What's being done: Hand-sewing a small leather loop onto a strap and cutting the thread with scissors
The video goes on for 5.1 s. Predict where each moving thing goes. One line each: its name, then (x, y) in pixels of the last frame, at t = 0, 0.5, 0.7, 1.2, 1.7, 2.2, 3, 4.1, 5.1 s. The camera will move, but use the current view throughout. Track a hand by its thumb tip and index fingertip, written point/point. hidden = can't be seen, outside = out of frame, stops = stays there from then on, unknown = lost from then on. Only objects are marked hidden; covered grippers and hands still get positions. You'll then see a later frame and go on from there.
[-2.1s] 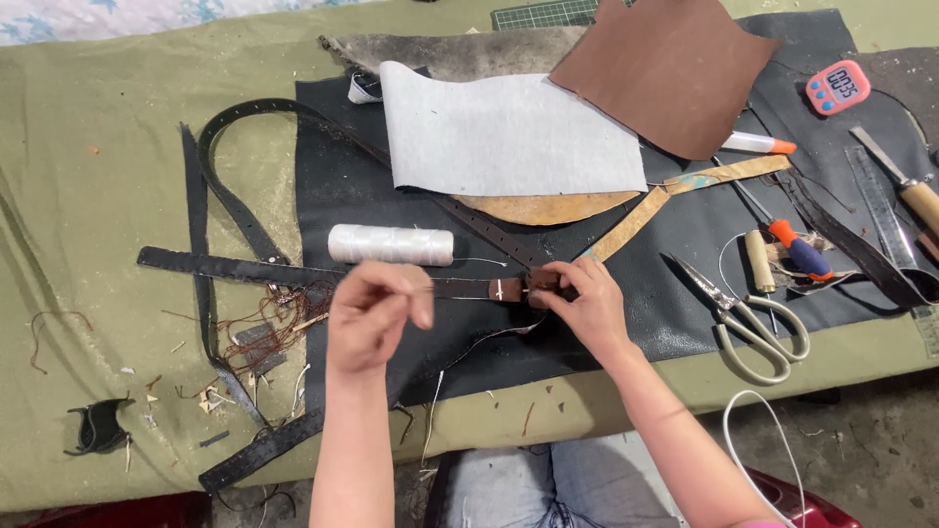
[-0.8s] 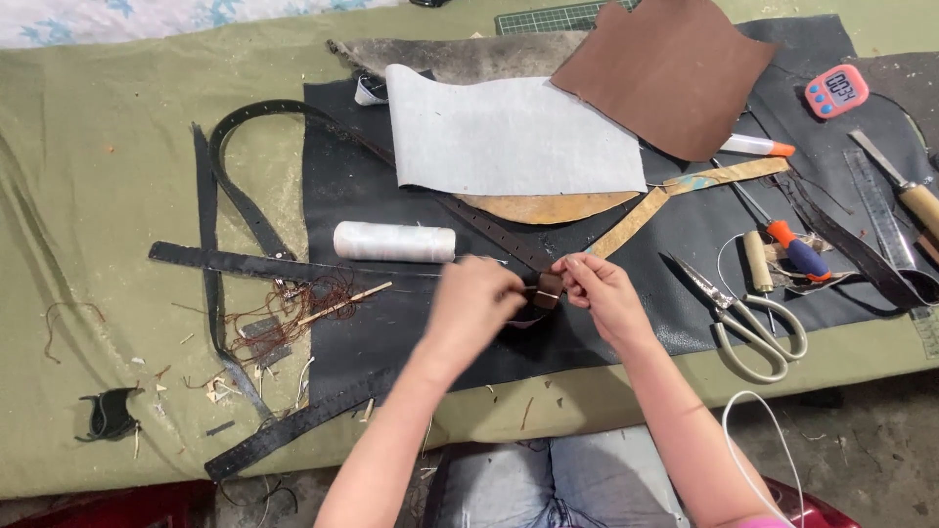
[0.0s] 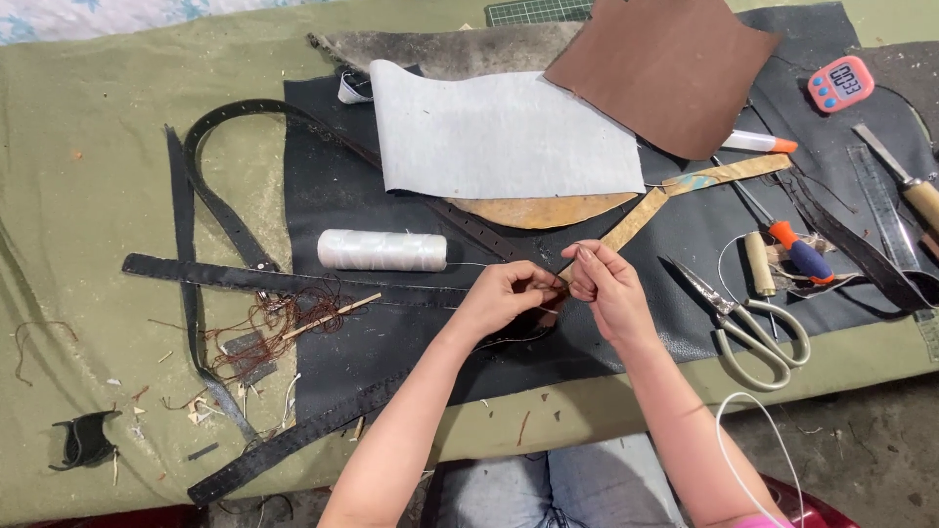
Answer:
thin dark sewing thread: (562, 285) (556, 280) (568, 269) (561, 268) (555, 245) (579, 237) (565, 215) (560, 224) (553, 240)
left hand: (558, 299)/(560, 283) (551, 296)/(541, 270) (550, 296)/(547, 281) (555, 303)/(562, 292) (573, 313)/(571, 302) (558, 295)/(554, 288) (553, 287)/(548, 278) (549, 279)/(543, 272) (543, 271)/(537, 267)
right hand: (582, 252)/(565, 255) (576, 256)/(560, 249) (596, 248)/(582, 242) (574, 237)/(556, 231) (567, 215)/(553, 209) (601, 227)/(601, 212) (544, 293)/(535, 266) (562, 261)/(555, 257) (557, 272)/(551, 246)

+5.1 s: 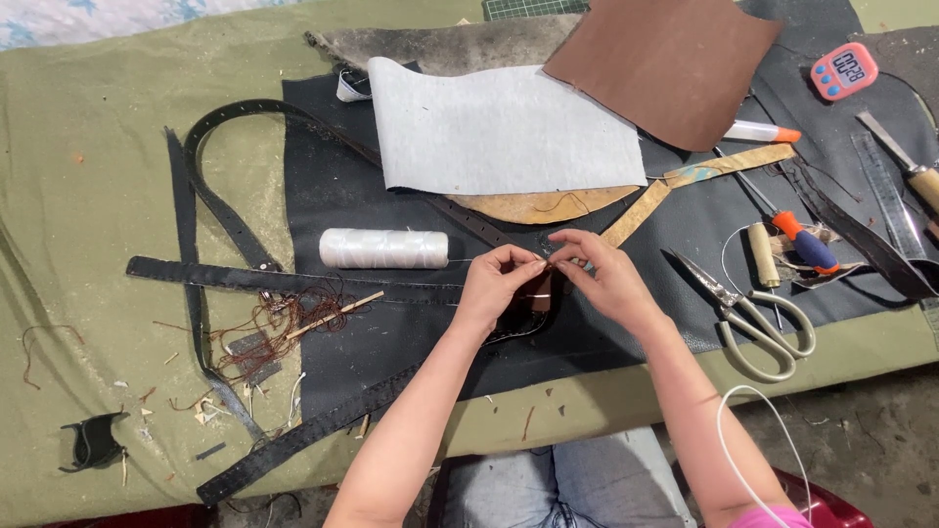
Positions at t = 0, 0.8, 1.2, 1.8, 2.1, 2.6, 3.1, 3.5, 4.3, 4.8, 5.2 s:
thin dark sewing thread: (555, 235) (549, 239) (548, 258) (607, 321) (560, 277) (548, 261) (548, 253) (558, 260) (562, 280) stops
left hand: (546, 266)/(539, 262) (540, 263)/(537, 259) (543, 264)/(538, 259) (540, 263)/(537, 263) (552, 271)/(545, 265) (551, 278)/(547, 269) (548, 271)/(543, 259) (553, 268)/(548, 257) (544, 264)/(544, 242) (547, 269)/(545, 243) (549, 272)/(550, 248)
right hand: (559, 266)/(553, 240) (542, 269)/(544, 271) (550, 281)/(553, 276) (660, 369)/(662, 355) (586, 303)/(603, 270) (550, 254)/(544, 252) (551, 245)/(552, 243) (569, 248)/(568, 246) (577, 293)/(574, 297) (585, 280)/(579, 288) (573, 292)/(569, 296)

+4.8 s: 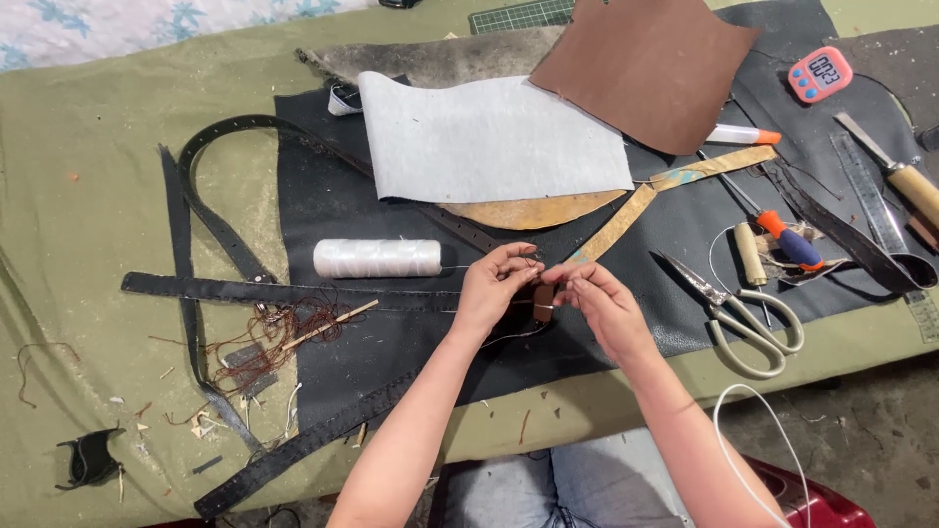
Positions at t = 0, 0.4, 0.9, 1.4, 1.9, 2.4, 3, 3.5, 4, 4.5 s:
left hand: (536, 272)/(534, 247) (539, 275)/(540, 251) (541, 275)/(548, 268) (553, 275)/(558, 260) (557, 271)/(559, 254) (556, 272)/(557, 253) (563, 288)/(557, 270) (552, 273)/(548, 261) (543, 266)/(539, 262) (551, 272)/(549, 265)
right hand: (573, 281)/(568, 290) (563, 295)/(559, 298) (553, 291)/(553, 283) (556, 294)/(553, 287) (560, 290)/(561, 286) (549, 288)/(554, 279) (555, 273)/(555, 264) (574, 281)/(572, 254) (554, 271)/(555, 265) (556, 280)/(564, 278)

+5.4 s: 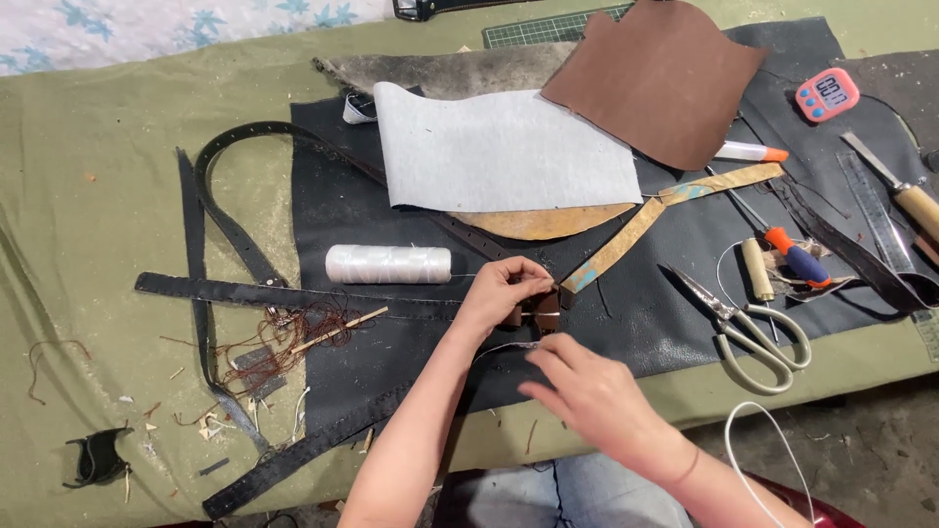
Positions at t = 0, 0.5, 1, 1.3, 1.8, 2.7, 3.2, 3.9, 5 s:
thin dark sewing thread: (552, 293) (555, 285) (559, 299) (561, 285) (549, 274) (558, 275) (564, 286) stops
left hand: (551, 283)/(548, 282) (553, 290)/(551, 279) (552, 298)/(549, 286) (548, 299)/(549, 287) (546, 279)/(546, 284) (539, 280)/(538, 283) (544, 277)/(536, 277) (552, 276)/(553, 293) (559, 306)/(567, 287)
right hand: (534, 371)/(541, 355) (563, 288)/(558, 283) (563, 310)/(560, 315) (573, 283)/(564, 279) (558, 283)/(552, 280) (574, 266)/(570, 277) (580, 281)/(575, 295) (593, 275)/(594, 277) (570, 287)/(560, 283)

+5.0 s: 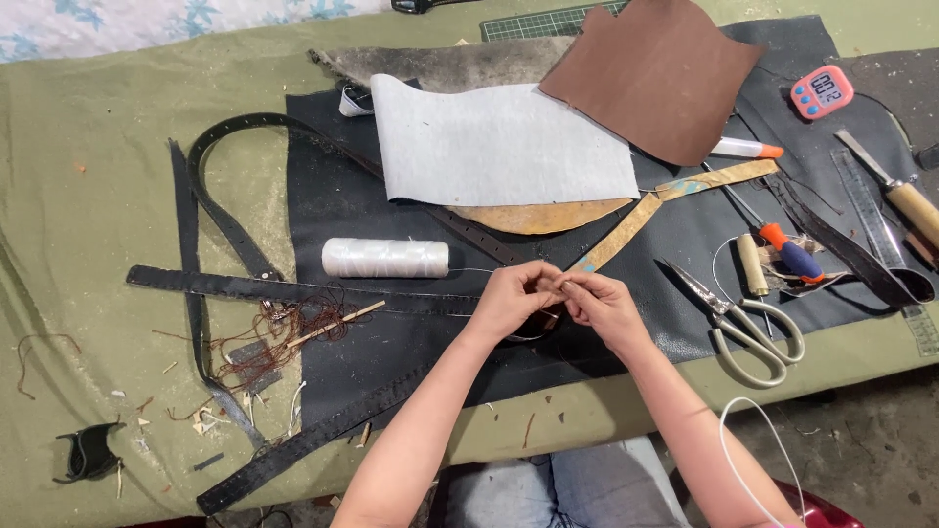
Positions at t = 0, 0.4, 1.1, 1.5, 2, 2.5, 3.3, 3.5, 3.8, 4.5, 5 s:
thin dark sewing thread: (562, 285) (571, 282) (565, 283) (578, 280) (555, 350) (547, 373) (546, 374) (547, 374) (544, 359) (615, 241) (549, 270)
left hand: (556, 301)/(565, 282) (562, 286)/(563, 280) (558, 298)/(562, 291) (557, 291)/(558, 287) (547, 288)/(539, 289) (548, 288)/(547, 291) (539, 271)/(543, 276) stops
right hand: (568, 283)/(557, 279) (586, 269)/(577, 270) (574, 270)/(568, 270) (618, 260)/(612, 263) (594, 394)/(579, 384) (558, 289)/(552, 280) (550, 280)/(546, 268) (551, 280)/(547, 269) (565, 260)/(569, 255) (681, 234)/(687, 199) (560, 255)/(551, 264)

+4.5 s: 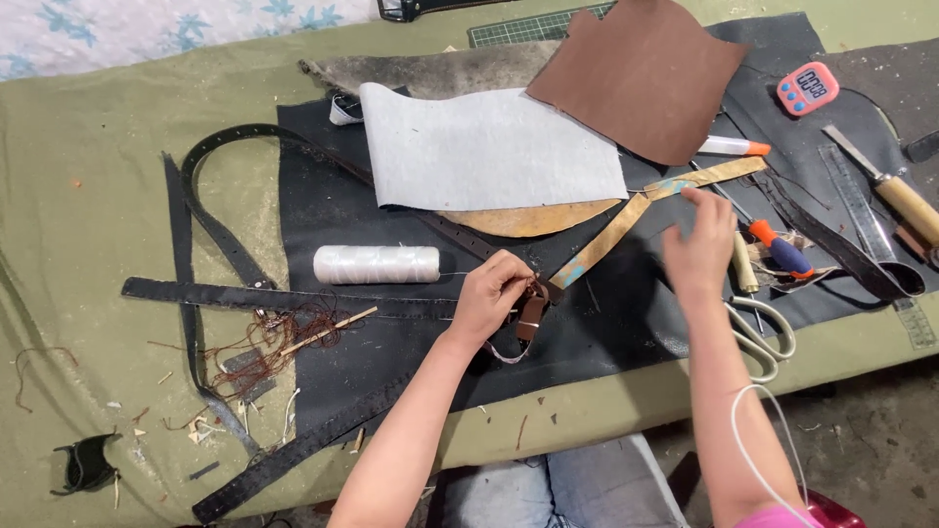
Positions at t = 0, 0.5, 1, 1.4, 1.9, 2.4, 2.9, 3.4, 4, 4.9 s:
small brown leather loop: (531, 315) (534, 311) (544, 303) (542, 304) (556, 312) (544, 304) (539, 296) (533, 291) (536, 310) (530, 305)
thin dark sewing thread: (602, 242) (538, 272) (550, 282) (552, 277) (553, 293) (542, 287) (538, 270) (561, 266) (555, 268) (532, 284)
left hand: (527, 277)/(533, 278) (525, 279)/(529, 281) (538, 287)/(530, 287) (535, 276)/(531, 287) (558, 309)/(547, 307) (528, 277)/(529, 267) (521, 291)/(522, 261) (512, 290)/(507, 298) (541, 293)/(536, 277) (529, 278)/(519, 275)
right hand: (670, 233)/(674, 199) (550, 257)/(541, 266) (578, 237)/(586, 253) (574, 241)/(582, 255) (563, 272)/(562, 275) (695, 321)/(703, 295) (563, 259)/(553, 261) (605, 238)/(591, 247) (583, 231)/(575, 243) (535, 287)/(535, 284)

